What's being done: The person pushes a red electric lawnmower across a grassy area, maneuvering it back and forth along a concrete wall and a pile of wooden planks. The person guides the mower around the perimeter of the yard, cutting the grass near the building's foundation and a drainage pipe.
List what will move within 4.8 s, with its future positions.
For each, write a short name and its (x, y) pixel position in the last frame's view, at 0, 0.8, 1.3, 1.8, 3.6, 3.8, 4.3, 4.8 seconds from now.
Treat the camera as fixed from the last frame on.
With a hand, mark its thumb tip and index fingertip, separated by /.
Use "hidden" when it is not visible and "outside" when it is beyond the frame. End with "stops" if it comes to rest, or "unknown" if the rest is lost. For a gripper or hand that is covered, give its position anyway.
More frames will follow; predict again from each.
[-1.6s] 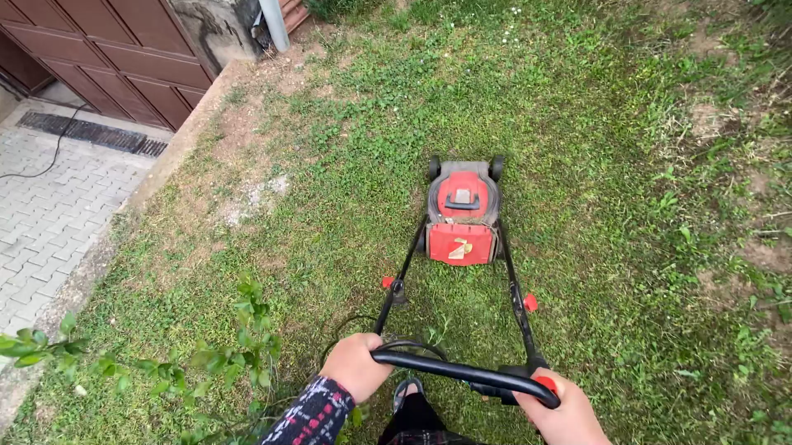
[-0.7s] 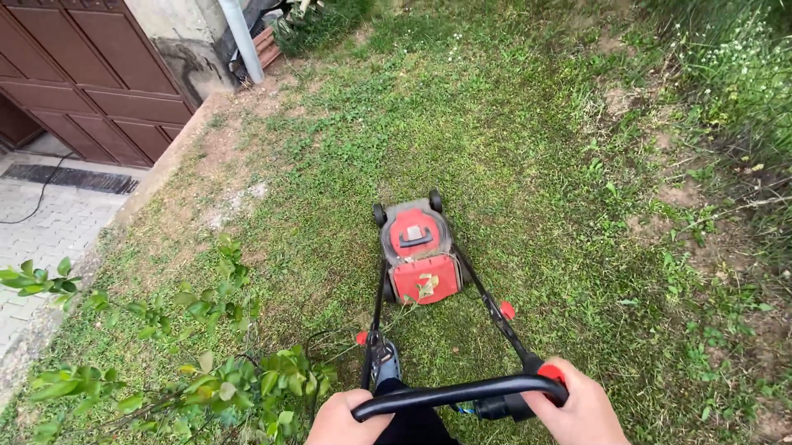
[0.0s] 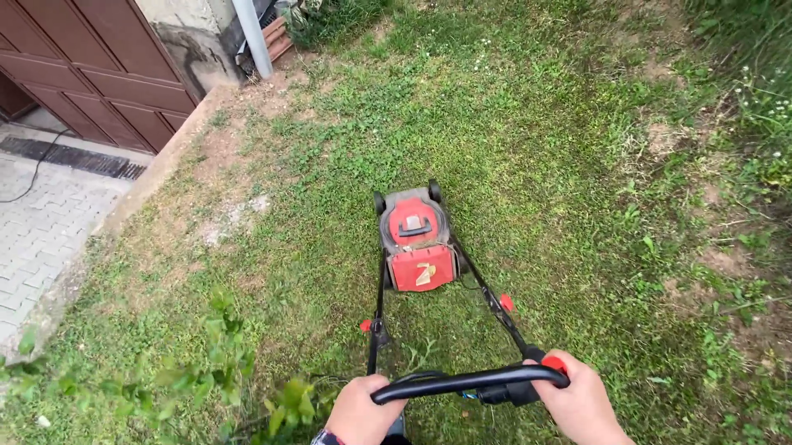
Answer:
red electric lawnmower: (416, 241) (394, 123) (393, 69) (384, 67) (455, 287) (463, 285) (393, 198) (345, 141)
black power cord: (418, 375) (418, 205) (414, 136) (405, 140) hidden outside (498, 279) (419, 196)
left hand: (404, 396)/(388, 411) (385, 209)/(379, 212) (380, 139)/(375, 146) (373, 145)/(369, 151) unknown
right hand: (529, 368)/(545, 385) (472, 189)/(476, 192) (451, 119)/(457, 122) (439, 123)/(443, 125) (620, 373)/(642, 385) (625, 349)/(640, 357) (537, 225)/(557, 233) (461, 166)/(462, 170)

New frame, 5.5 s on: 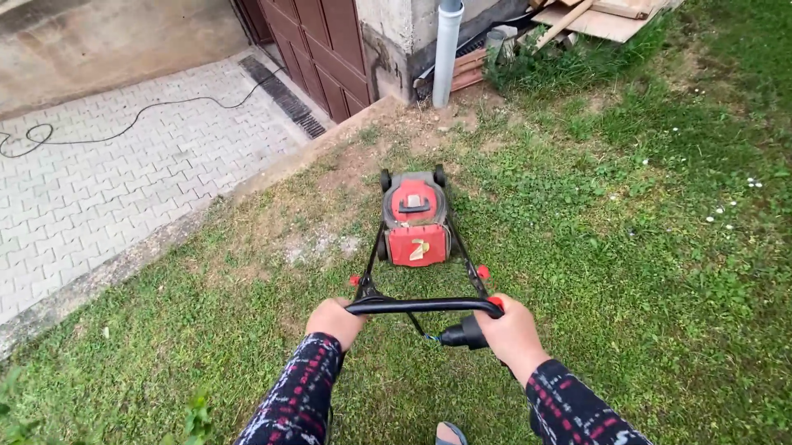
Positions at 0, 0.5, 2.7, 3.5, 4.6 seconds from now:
red electric lawnmower: (415, 218) (420, 175) (325, 429) (407, 253) (435, 115)
black power cord: (416, 325) (429, 246) outside (320, 332) (351, 158)
left hand: (365, 313)/(366, 320) (388, 235)/(383, 242) outside (280, 334)/(277, 347) (329, 155)/(327, 164)
right hand: (477, 310)/(479, 315) (481, 231)/(488, 238) outside (387, 386)/(394, 397) (402, 212)/(407, 219)

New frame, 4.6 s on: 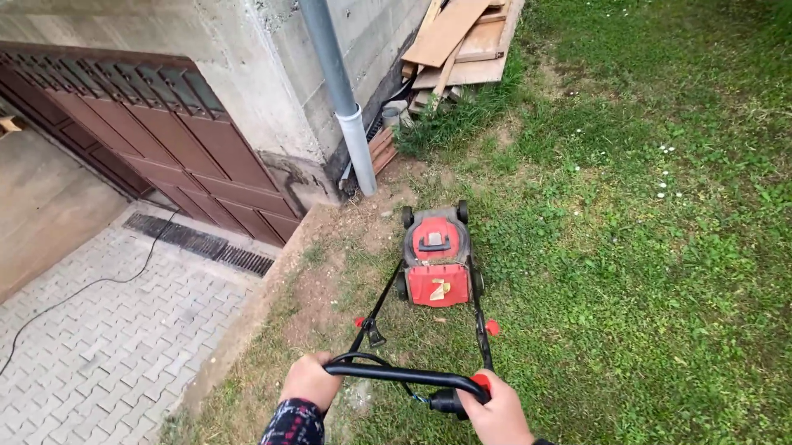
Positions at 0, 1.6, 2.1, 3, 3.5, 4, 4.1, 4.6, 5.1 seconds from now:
red electric lawnmower: (436, 256) (422, 111) (418, 79) (432, 54) (437, 67) (431, 103) (431, 100) (445, 68) (469, 39)
black power cord: (368, 357) (336, 151) (352, 108) (390, 97) (407, 117) (347, 152) (348, 139) (373, 110) (429, 89)
left hand: (340, 371)/(342, 382) (319, 145)/(315, 152) (331, 103)/(328, 107) (365, 75)/(360, 82) (380, 102)/(375, 104) (334, 147)/(323, 146) (335, 132)/(328, 138) (358, 104)/(352, 107) (408, 69)/(400, 76)

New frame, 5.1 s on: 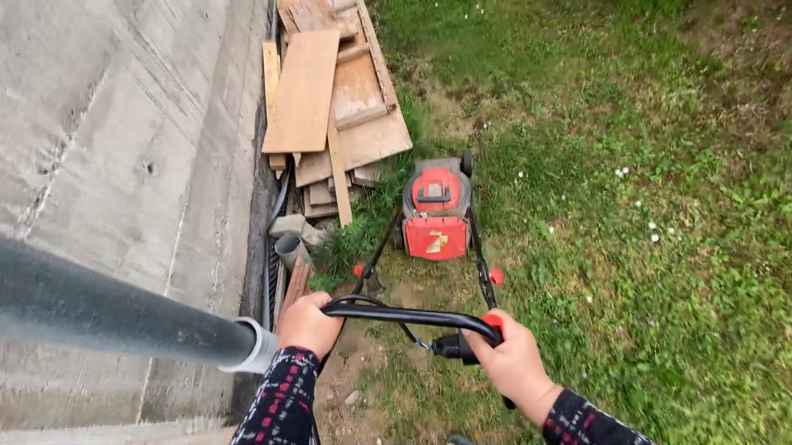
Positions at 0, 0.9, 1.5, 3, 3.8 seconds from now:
red electric lawnmower: (436, 210) (445, 116) (440, 89) (463, 17) outside
black power cord: (406, 331) (481, 176) hidden (469, 70) (436, 12)
left hand: (342, 304)/(334, 323) (447, 172)/(443, 181) (477, 185)/(468, 193) (439, 62)/(432, 69) (404, 3)/(403, 11)
right hand: (466, 330)/(478, 337) (553, 161)/(557, 163) (574, 164)/(587, 177) (519, 43)/(524, 50) outside

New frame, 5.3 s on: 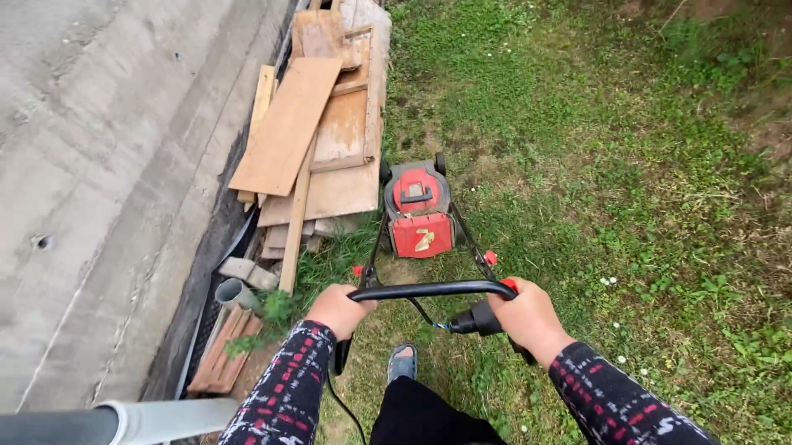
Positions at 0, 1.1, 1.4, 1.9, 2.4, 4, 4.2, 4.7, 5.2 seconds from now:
red electric lawnmower: (418, 209) outside outside outside outside outside outside outside outside
black power cord: (344, 405) outside outside outside outside hidden hidden hidden hidden
left hand: (375, 306)/(367, 313) outside outside outside unknown
right hand: (489, 299)/(491, 302) outside outside outside outside outside unknown

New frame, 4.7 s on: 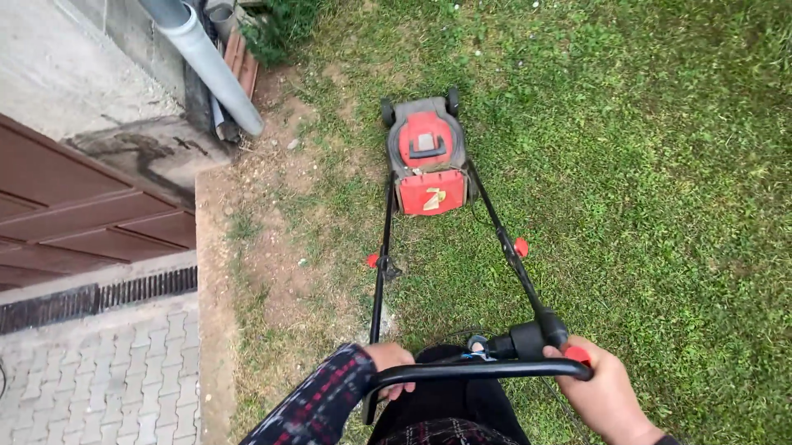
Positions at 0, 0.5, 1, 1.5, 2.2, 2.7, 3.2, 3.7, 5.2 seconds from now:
red electric lawnmower: (428, 161) (427, 157) (433, 110) outside outside outside (479, 44) (463, 126) outside
black power cord: (443, 360) (409, 371) (301, 321) (334, 136) outside (449, 17) (401, 207) (370, 248) outside
left hand: (401, 380)/(402, 392) (367, 364)/(357, 389) (316, 260)/(308, 282) (330, 103)/(329, 121) outside (425, 14)/(417, 24) (387, 182)/(387, 187) (303, 268)/(287, 284) outside

